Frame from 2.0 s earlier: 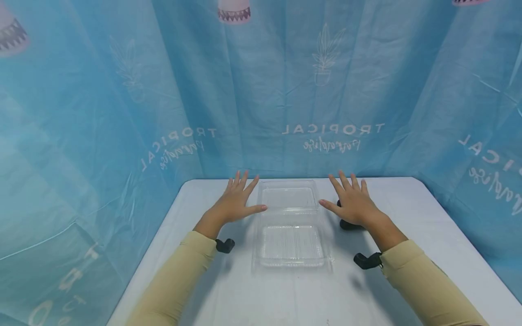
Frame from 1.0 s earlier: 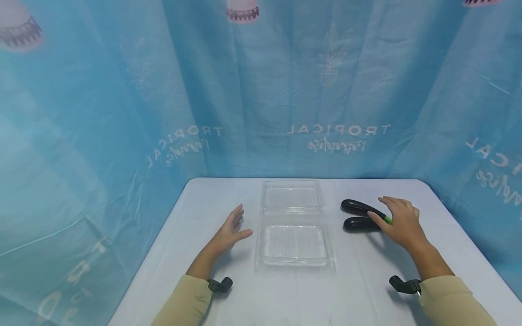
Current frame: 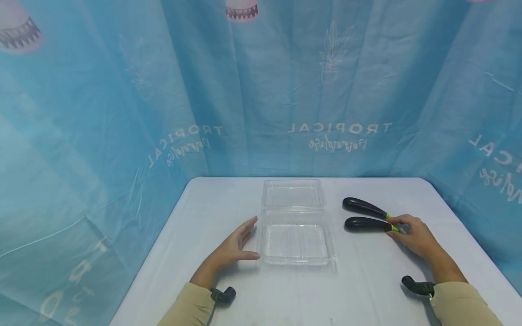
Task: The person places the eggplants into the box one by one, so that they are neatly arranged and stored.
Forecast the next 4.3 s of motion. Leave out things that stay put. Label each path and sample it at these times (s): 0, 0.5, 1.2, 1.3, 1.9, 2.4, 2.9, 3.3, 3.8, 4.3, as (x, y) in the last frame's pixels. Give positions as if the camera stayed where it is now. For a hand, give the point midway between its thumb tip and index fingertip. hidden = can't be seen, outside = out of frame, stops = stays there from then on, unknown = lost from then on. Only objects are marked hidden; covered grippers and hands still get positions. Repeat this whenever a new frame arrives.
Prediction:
dark eggplant with green stem: (369, 224) (369, 223) (368, 214) (366, 212) (341, 201) (305, 213) (295, 219) (293, 220) stops
right hand: (380, 227) (381, 225) (380, 219) (379, 218) (355, 205) (318, 214) (307, 219) (304, 219) (300, 219) (298, 218)

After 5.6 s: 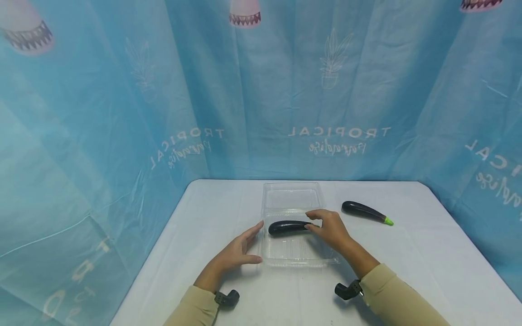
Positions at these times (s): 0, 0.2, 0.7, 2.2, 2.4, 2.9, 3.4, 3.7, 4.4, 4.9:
dark eggplant with green stem: (291, 226) (293, 230) (295, 237) stops
dark eggplant with green stem: (366, 211) (366, 211) (366, 211) (366, 210) (366, 209) (369, 206) (366, 204) (362, 201) (340, 191) (321, 197)
right hand: (300, 220) (300, 219) (324, 202) (367, 211) (368, 212) (370, 212) (368, 210) (364, 206) (345, 196) (327, 202)

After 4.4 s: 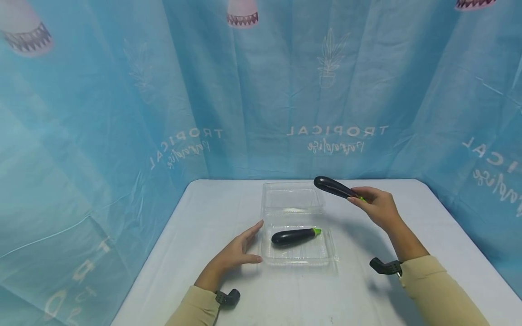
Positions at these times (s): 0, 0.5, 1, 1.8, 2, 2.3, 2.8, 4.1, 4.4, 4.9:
dark eggplant with green stem: (338, 189) (320, 195) (302, 217) (296, 243) (296, 248) (296, 248) (296, 250) stops
left hand: (258, 239) (258, 239) (257, 239) (258, 239) (258, 239) (258, 239) (257, 239) (252, 208) (251, 202) (255, 203)
right hand: (343, 194) (326, 200) (309, 219) (302, 242) (302, 246) (301, 248) (299, 248) (331, 209) (329, 207) (324, 207)

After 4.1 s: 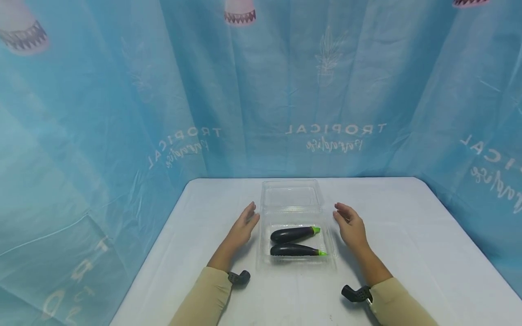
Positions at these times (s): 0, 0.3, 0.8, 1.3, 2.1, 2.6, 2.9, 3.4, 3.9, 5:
clear plastic box with hinged lid: (294, 224) (294, 224) (294, 224) (294, 224) (293, 218) (293, 215) (294, 217) (295, 229) (296, 234) (297, 237)
left hand: (251, 206) (250, 201) (254, 201) (253, 202) (253, 202) (253, 202) (255, 203) (254, 209) (252, 211) (256, 224)
right hand: (330, 207) (327, 205) (323, 206) (321, 206) (321, 205) (321, 205) (321, 205) (322, 210) (323, 210) (321, 223)

